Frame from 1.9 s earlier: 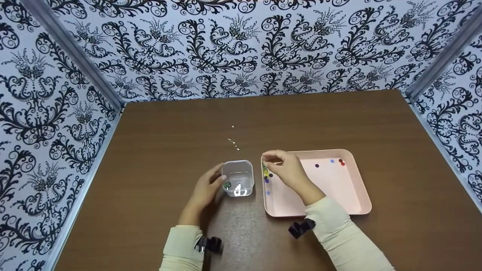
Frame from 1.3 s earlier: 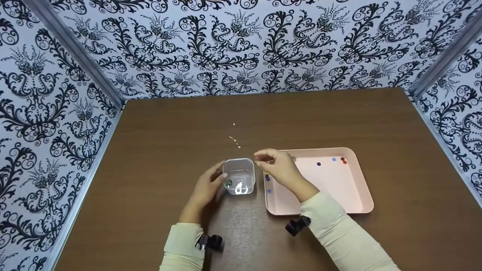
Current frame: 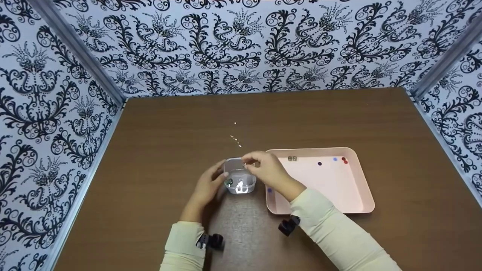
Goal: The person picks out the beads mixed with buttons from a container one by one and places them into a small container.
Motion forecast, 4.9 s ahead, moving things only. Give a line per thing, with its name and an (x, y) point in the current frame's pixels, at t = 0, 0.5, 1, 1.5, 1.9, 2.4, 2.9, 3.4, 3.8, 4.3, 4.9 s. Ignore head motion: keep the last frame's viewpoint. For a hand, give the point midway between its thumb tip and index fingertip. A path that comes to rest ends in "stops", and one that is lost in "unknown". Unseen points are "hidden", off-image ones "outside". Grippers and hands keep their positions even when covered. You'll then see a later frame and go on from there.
right hand: (245, 165) (241, 167) (239, 170) (236, 171) (235, 169) (238, 169) (247, 165) (254, 160) unknown

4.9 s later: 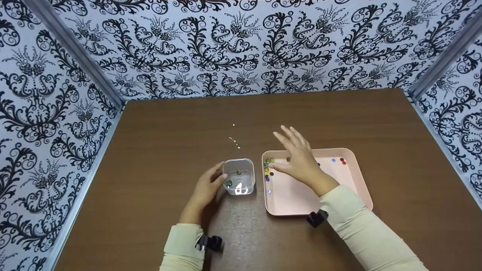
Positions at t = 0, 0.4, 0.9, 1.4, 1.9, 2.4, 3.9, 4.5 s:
right hand: (273, 151) (278, 146) (285, 143) (291, 142) (295, 143) (295, 144) (295, 154) (295, 157)

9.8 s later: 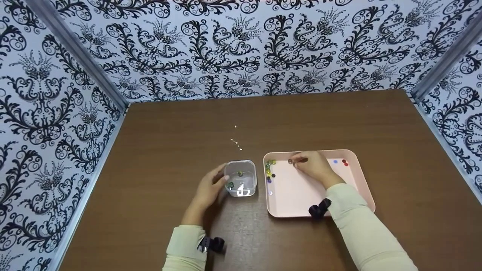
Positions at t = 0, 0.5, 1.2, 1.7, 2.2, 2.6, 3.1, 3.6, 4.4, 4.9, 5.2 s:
gray-green glass bead: (294, 162) (295, 160) (295, 156) (295, 153) (293, 152) (292, 153) (287, 153) (282, 155) (275, 157) (270, 157) (267, 157)
right hand: (295, 165) (296, 163) (297, 156) (297, 153) (296, 152) (294, 152) (290, 153) (285, 155) (277, 156) (272, 157) (269, 158)

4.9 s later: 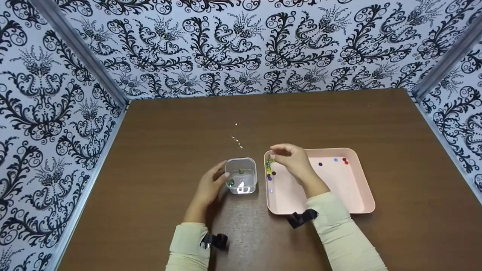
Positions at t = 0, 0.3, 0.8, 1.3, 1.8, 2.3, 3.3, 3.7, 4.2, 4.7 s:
gray-green glass bead: (270, 155) (268, 155) (260, 156) (255, 158) (251, 161) (248, 164) (245, 168) (243, 174) (245, 179) (245, 179)
right hand: (273, 155) (270, 155) (262, 156) (257, 159) (252, 162) (250, 165) (244, 170) (243, 171) (243, 169) (244, 164)

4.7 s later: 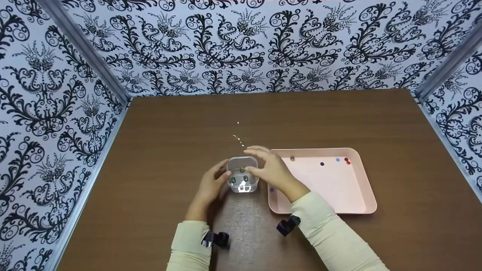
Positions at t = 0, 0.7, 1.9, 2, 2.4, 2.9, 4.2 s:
right hand: (246, 162) (253, 158) (267, 149) (269, 148) (274, 145) (281, 144) (295, 141)

